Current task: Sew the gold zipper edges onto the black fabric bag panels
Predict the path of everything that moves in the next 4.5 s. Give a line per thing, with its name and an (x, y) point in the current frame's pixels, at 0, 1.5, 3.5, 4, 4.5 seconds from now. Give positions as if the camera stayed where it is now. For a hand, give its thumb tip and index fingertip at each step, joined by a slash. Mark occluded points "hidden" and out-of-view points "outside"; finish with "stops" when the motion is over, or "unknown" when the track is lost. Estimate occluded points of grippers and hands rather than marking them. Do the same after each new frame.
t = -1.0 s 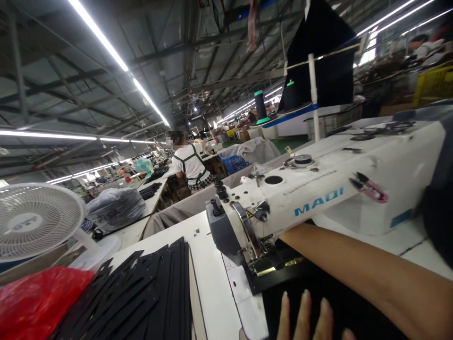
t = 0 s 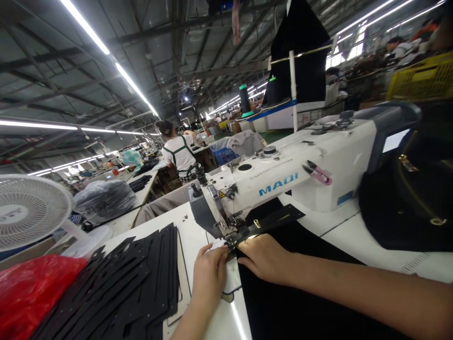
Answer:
black fabric panel with gold zipper and trim: (311, 283) (308, 295) (315, 255) (309, 264) (303, 271)
left hand: (221, 252)/(232, 253) (234, 252)/(239, 254) (240, 251)/(240, 259) unknown
right hand: (244, 257)/(247, 256) (245, 247)/(245, 251) (260, 315)/(263, 315) unknown

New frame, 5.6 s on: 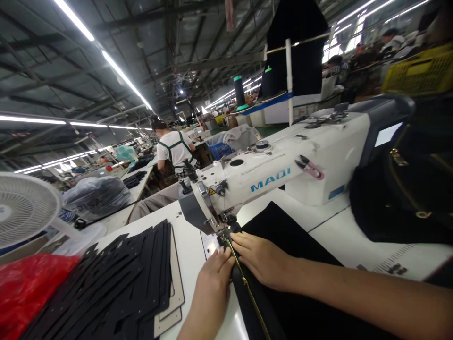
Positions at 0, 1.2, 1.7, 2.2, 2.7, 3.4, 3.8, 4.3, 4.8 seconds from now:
black fabric panel with gold zipper and trim: (294, 279) (286, 264) (291, 273) (279, 252) (273, 241) (273, 244) (276, 239) (265, 239) (266, 238)
left hand: (222, 270)/(237, 260) (230, 290)/(240, 271) (232, 286)/(241, 276) (226, 266)/(234, 257) (230, 274)/(237, 259) (234, 280)/(237, 259) (233, 280)/(238, 263) (224, 278)/(229, 259) (229, 285)/(242, 278)

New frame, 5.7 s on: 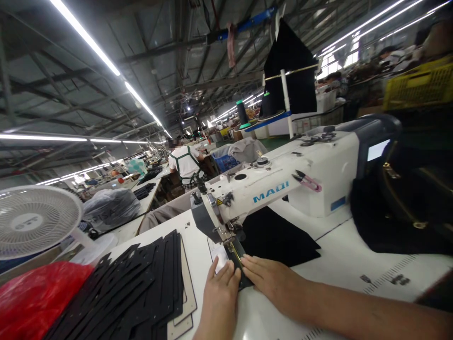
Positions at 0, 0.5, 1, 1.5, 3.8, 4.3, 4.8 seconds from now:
black fabric panel with gold zipper and trim: (273, 238) (263, 229) (261, 228) (260, 229) (283, 255) (286, 262) (289, 269)
left hand: (232, 281)/(243, 272) (226, 261)/(234, 257) (232, 260)/(236, 261) (230, 258)/(235, 259) (249, 324)/(255, 312) unknown
right hand: (252, 278)/(240, 270) (241, 257)/(233, 255) (246, 255)/(238, 259) (244, 250)/(236, 258) unknown

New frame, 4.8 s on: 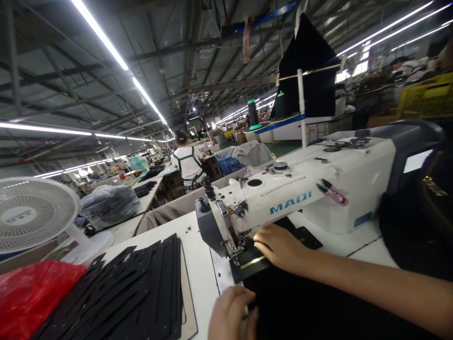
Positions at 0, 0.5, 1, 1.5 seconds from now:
black fabric panel with gold zipper and trim: (311, 297) (314, 324) (317, 317) (302, 299)
left hand: (241, 302)/(244, 283) (238, 279)/(243, 278) (239, 274)/(243, 276) (235, 275)/(242, 278)
right hand: (254, 256)/(252, 254) (252, 272)/(245, 274) (254, 270)/(247, 271) (251, 266)/(243, 271)

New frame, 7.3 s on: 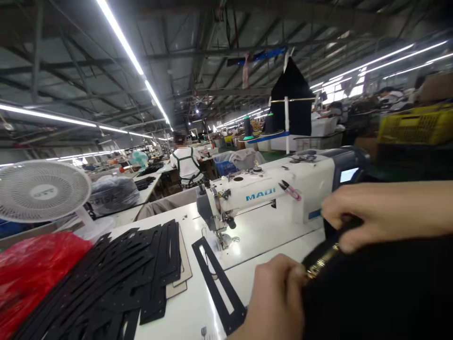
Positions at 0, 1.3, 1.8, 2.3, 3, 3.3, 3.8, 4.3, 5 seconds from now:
black fabric panel with gold zipper: (375, 283) hidden (282, 268) (290, 266) (285, 265) (285, 263) (280, 264) (281, 261) (281, 276)
black slotted zipper trim strip: (218, 283) (218, 283) (218, 283) (218, 283) (218, 283) (218, 283) (217, 280) (221, 304) (220, 295)

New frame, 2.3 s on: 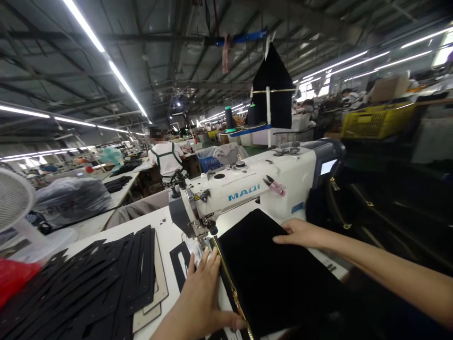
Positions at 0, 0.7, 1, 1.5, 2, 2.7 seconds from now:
black fabric panel with gold zipper: (276, 269) (271, 269) (270, 267) (265, 266) (267, 268) (268, 283)
black slotted zipper trim strip: (188, 276) (188, 276) (188, 276) (195, 302) (202, 329) (202, 323)
left hand: (245, 329)/(222, 253) (248, 329)/(223, 250) outside/(231, 258) outside/(245, 311) outside/(207, 335) (174, 301)/(191, 281)
right hand: (269, 237)/(280, 241) (253, 278)/(246, 247) (264, 269)/(259, 242) (278, 263)/(276, 239) (247, 334)/(246, 322) (228, 280)/(218, 259)

